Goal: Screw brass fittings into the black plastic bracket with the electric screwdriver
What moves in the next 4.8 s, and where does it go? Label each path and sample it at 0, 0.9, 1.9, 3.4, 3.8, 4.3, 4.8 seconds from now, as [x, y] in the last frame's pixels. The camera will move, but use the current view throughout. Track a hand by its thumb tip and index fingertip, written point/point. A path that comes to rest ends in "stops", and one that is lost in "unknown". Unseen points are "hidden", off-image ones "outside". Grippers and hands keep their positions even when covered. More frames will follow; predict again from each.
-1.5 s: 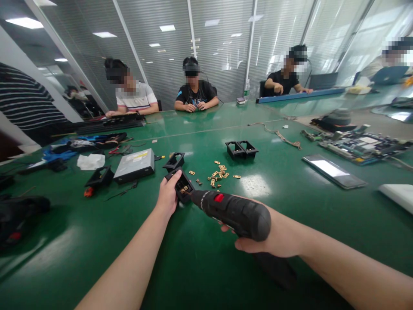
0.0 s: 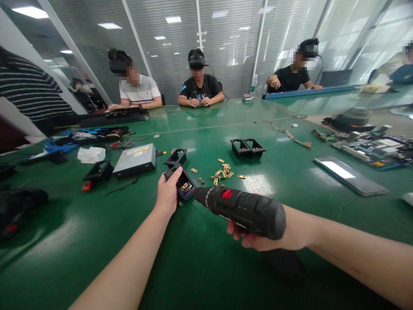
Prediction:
black electric screwdriver with red switch: [244, 210] [237, 231] stops
right hand: [245, 263]/[228, 227] [231, 276]/[202, 226] [234, 284]/[200, 226] [236, 282]/[229, 246] [234, 284]/[223, 243] [237, 280]/[226, 245] [238, 278]/[228, 244]

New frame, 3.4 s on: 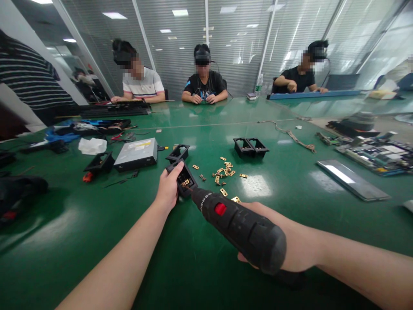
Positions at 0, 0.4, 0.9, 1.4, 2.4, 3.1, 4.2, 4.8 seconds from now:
right hand: [236, 279]/[231, 243] [235, 280]/[224, 239] [237, 277]/[228, 242] [238, 275]/[229, 241] [236, 281]/[226, 241] [231, 281]/[222, 242] [240, 280]/[229, 244] [241, 280]/[226, 242]

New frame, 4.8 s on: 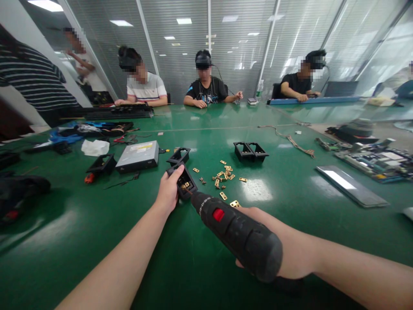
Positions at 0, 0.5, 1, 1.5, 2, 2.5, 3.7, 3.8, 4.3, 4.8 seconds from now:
left hand: [185, 165]/[182, 168] [185, 164]/[181, 168] [185, 165]/[181, 169] [185, 164]/[181, 168] [185, 164]/[180, 168] [185, 164]/[181, 168] [185, 165]/[181, 169] [185, 165]/[181, 169] [178, 158]/[181, 168] [180, 161]/[179, 169]
right hand: [238, 284]/[225, 246] [240, 285]/[227, 247] [239, 279]/[226, 246] [238, 285]/[223, 245] [237, 284]/[223, 244] [233, 274]/[226, 245] [237, 283]/[224, 246] [237, 284]/[223, 246] [233, 284]/[219, 243] [239, 278]/[224, 243]

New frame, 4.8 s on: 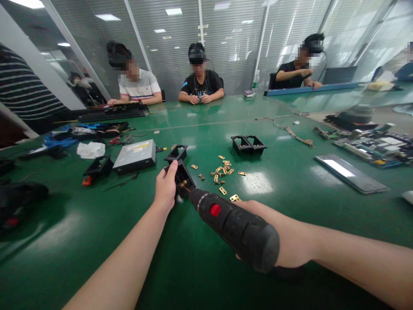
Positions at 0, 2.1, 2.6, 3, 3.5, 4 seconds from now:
right hand: [240, 270]/[224, 238] [244, 277]/[224, 235] [242, 272]/[226, 238] [242, 273]/[217, 242] [243, 274]/[214, 236] [244, 274]/[222, 240]

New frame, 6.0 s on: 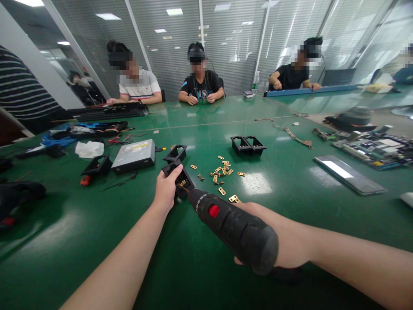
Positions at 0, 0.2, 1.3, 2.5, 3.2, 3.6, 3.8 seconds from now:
right hand: [235, 275]/[230, 241] [237, 280]/[234, 250] [250, 301]/[236, 246] [248, 295]/[234, 246] [233, 283]/[234, 247] [235, 294]/[236, 247] [246, 302]/[236, 247]

